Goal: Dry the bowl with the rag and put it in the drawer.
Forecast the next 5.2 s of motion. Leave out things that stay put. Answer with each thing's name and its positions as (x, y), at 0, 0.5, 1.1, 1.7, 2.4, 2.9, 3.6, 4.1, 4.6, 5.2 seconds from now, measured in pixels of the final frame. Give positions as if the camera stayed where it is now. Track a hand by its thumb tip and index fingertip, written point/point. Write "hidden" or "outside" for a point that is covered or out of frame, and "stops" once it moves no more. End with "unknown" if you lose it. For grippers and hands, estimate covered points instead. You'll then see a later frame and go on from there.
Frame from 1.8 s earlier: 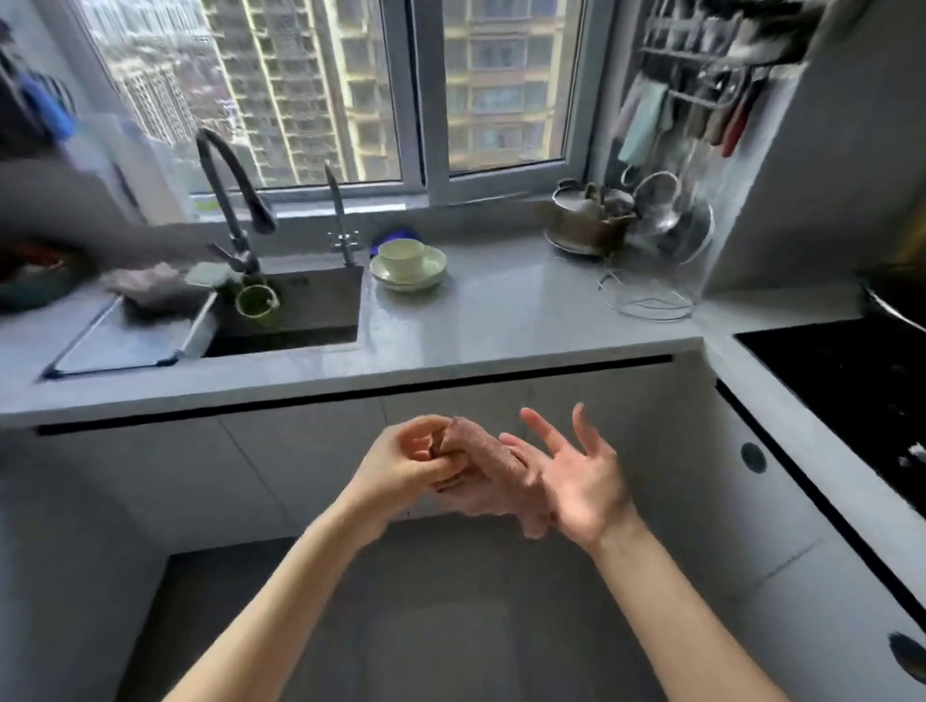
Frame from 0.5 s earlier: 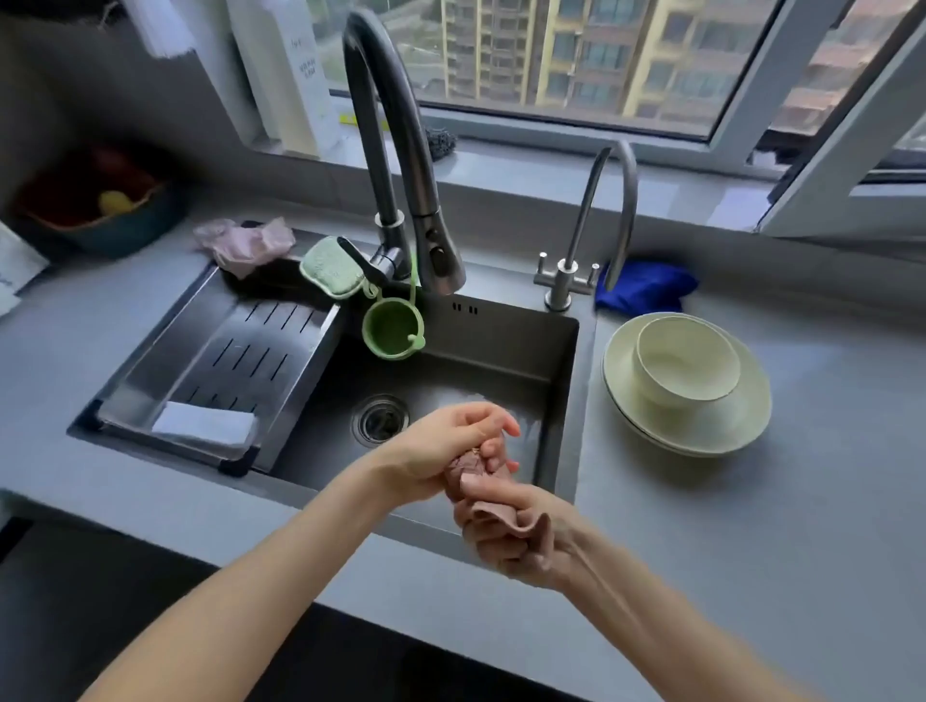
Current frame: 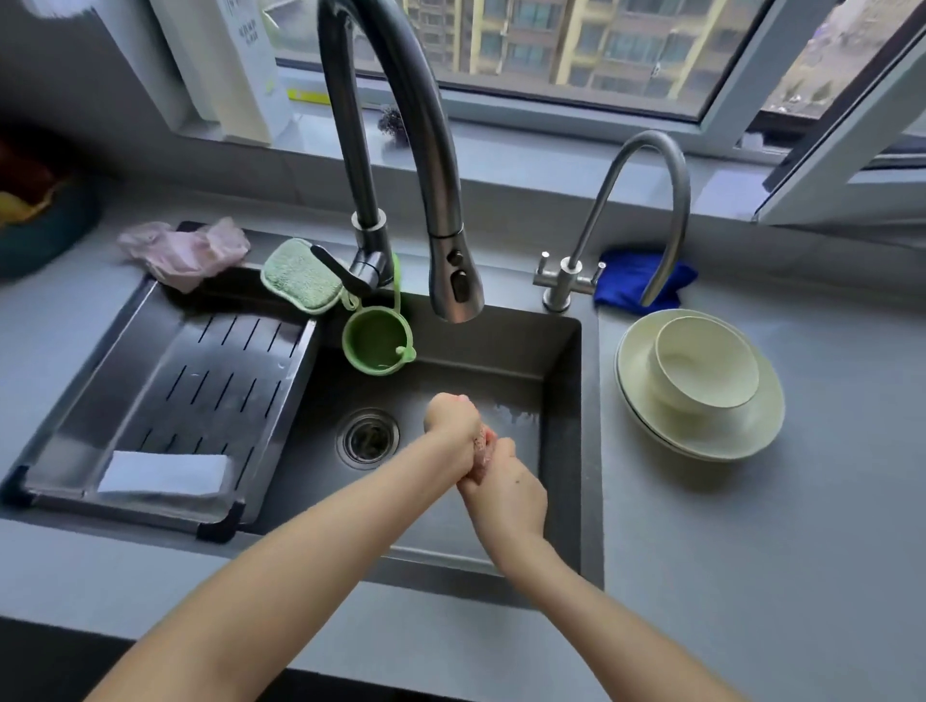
pink rag: (480, 452) (495, 447) (497, 457) (531, 430) (777, 446) (901, 508) (675, 466) (551, 447) (558, 452) (600, 434)
cream bowl: (705, 365) (705, 365) (705, 365) (705, 365) (696, 363) (702, 362) (492, 441) (510, 439) (542, 453) (575, 447)
left hand: (465, 403)/(474, 411) (482, 329)/(558, 339) (527, 388)/(530, 411) (539, 358)/(544, 388) (668, 371)/(657, 375) (669, 385)/(667, 365) (508, 403)/(467, 395) (496, 372)/(489, 410) (546, 379)/(522, 418) (606, 352)/(604, 391)

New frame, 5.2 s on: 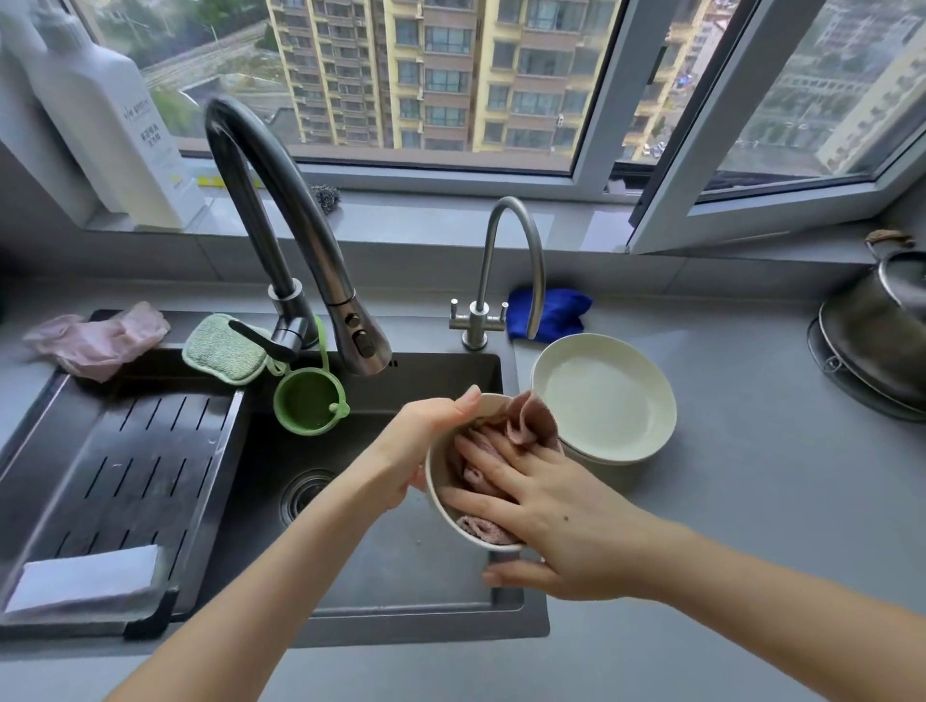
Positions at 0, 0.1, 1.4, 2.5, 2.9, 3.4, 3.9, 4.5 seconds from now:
pink rag: (499, 456) (502, 475) (509, 515) (509, 536) (497, 496) (498, 568) (594, 483) (639, 400)
cream bowl: (489, 472) (493, 475) (500, 483) (510, 523) (517, 469) (512, 535) (543, 534) (527, 464)
left hand: (489, 384)/(505, 417) (487, 393)/(504, 426) (524, 411)/(536, 443) (497, 484)/(503, 483) (487, 480)/(517, 443) (511, 500)/(523, 516) (537, 509)/(513, 492) (527, 441)/(526, 447)
right hand: (472, 558)/(443, 478) (480, 558)/(452, 490) (519, 510)/(501, 514) (500, 560)/(489, 547) (500, 498)/(488, 482) (507, 593)/(483, 561) (563, 562)/(546, 485) (660, 392)/(636, 380)

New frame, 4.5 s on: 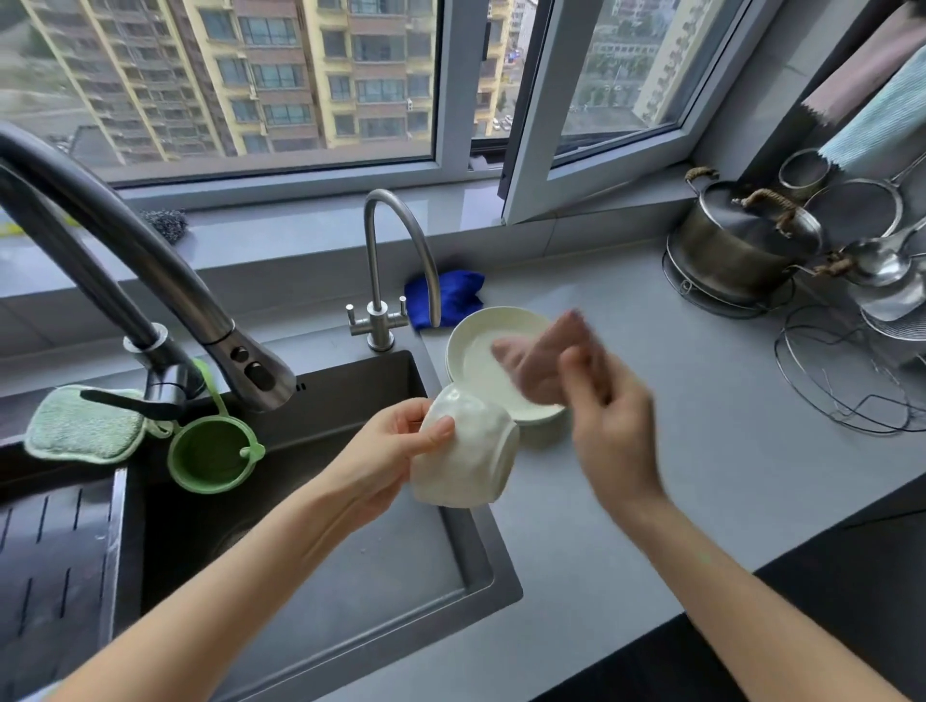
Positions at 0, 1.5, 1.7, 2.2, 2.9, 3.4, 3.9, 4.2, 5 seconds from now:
pink rag: (547, 359) (635, 360) (722, 399) (857, 509) outside hidden hidden hidden hidden
cream bowl: (463, 449) (605, 420) (638, 391) (783, 505) outside hidden hidden hidden hidden
left hand: (458, 426)/(459, 432) (599, 404)/(584, 382) (605, 380)/(596, 359) (788, 512)/(719, 456) outside unknown
right hand: (563, 348)/(540, 341) (636, 355)/(611, 332) (716, 413)/(710, 343) (858, 512)/(875, 458) outside unknown

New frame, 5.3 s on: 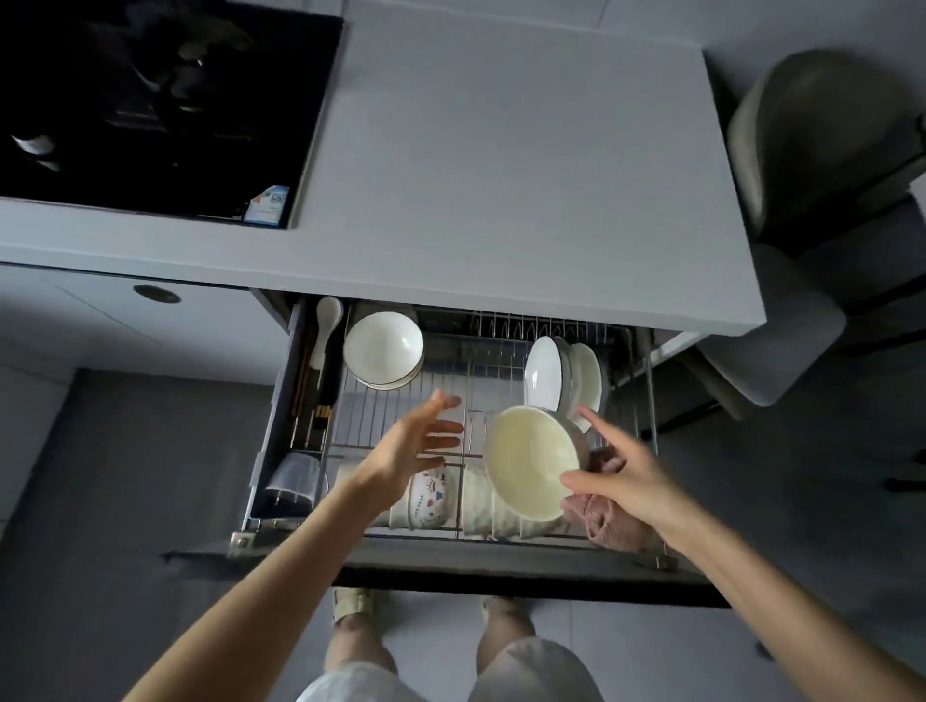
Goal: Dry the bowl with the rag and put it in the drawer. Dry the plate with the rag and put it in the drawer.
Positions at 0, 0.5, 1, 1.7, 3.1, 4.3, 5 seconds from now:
pink rag: (611, 514) (620, 512) (574, 528) (137, 511) outside outside outside
cream bowl: (534, 462) (601, 480) (570, 500) hidden hidden hidden hidden
left hand: (442, 389)/(468, 399) (436, 435)/(455, 445) (412, 469)/(422, 477) (43, 592)/(58, 574) outside outside outside
right hand: (557, 483)/(571, 406) (587, 489)/(598, 451) (545, 509)/(566, 495) (104, 517)/(112, 442) unknown

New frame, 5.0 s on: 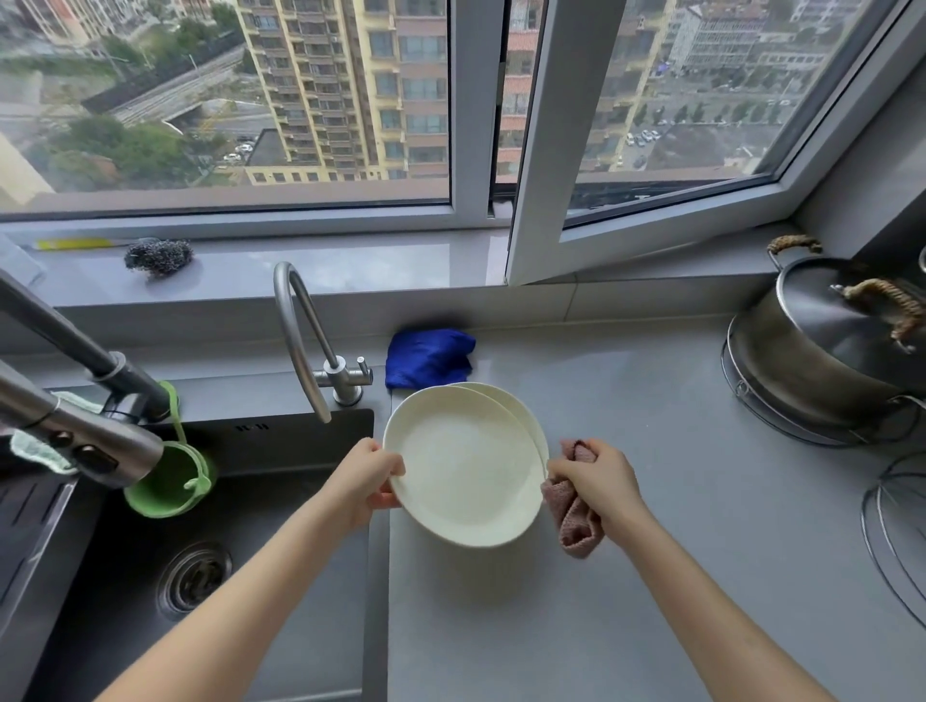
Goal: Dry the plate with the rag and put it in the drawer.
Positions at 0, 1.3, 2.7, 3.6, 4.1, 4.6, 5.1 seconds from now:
pink rag: (573, 510) (473, 480) (534, 569) (532, 530) (567, 416) (639, 433) (678, 506)
cream plate: (463, 466) (480, 441) (508, 456) (553, 469) (578, 584) (553, 539) (538, 519)
left hand: (397, 475)/(402, 462) (429, 393)/(437, 433) (435, 378)/(456, 390) (473, 385)/(493, 392) (525, 437)/(517, 468) (481, 428)/(497, 452) (446, 478)/(458, 477)
right hand: (547, 470)/(557, 460) (468, 484)/(457, 437) (561, 631)/(486, 555) (484, 574)/(445, 479) (567, 440)/(544, 326) (617, 482)/(598, 402) (612, 531)/(620, 492)

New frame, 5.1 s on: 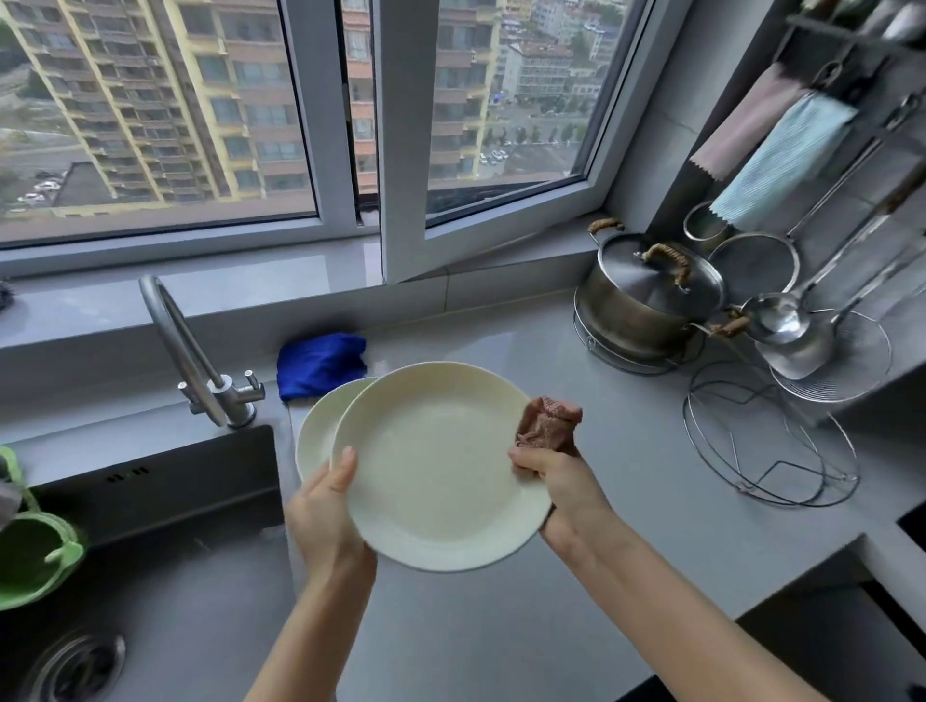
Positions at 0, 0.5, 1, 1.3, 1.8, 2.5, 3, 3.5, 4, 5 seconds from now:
pink rag: (548, 426) (555, 469) (653, 519) (759, 596) outside outside hidden hidden hidden hidden
cream plate: (444, 466) (471, 574) (536, 557) (630, 566) outside outside hidden hidden hidden hidden
left hand: (356, 450)/(366, 445) (433, 460)/(446, 470) (451, 470)/(469, 497) (553, 593)/(549, 574) outside outside unknown
right hand: (504, 460)/(506, 429) (539, 523)/(517, 493) (597, 544)/(589, 533) (680, 610)/(682, 582) outside outside unknown

